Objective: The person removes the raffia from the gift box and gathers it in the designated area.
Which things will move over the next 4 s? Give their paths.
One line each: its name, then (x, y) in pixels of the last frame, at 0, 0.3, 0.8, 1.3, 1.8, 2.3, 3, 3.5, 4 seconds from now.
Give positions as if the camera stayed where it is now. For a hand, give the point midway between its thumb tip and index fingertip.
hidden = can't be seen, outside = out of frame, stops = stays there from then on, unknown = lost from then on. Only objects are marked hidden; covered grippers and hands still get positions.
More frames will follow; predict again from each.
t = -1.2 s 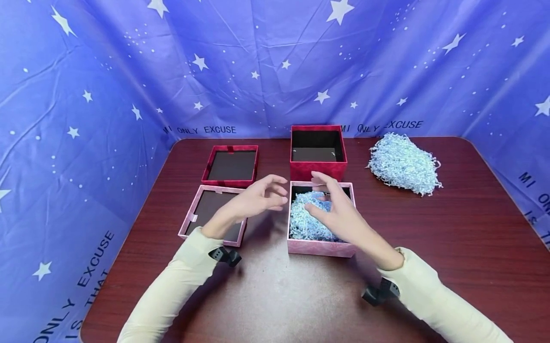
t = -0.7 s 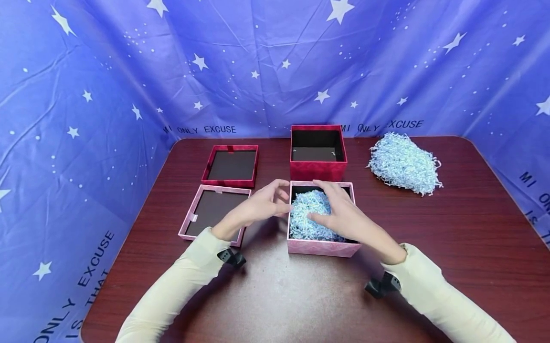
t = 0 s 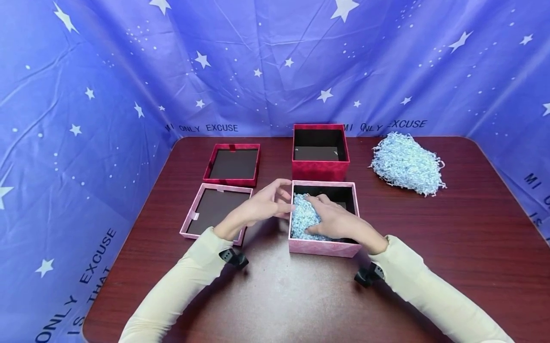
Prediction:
light blue raffia bundle: (309, 218) (309, 219) (315, 215) (322, 207) (338, 191) (380, 174) (421, 195) (427, 213) (423, 223)
right hand: (310, 214) (312, 213) (317, 204) (328, 188) (349, 169) (400, 150) (439, 168) (444, 188) (439, 204)

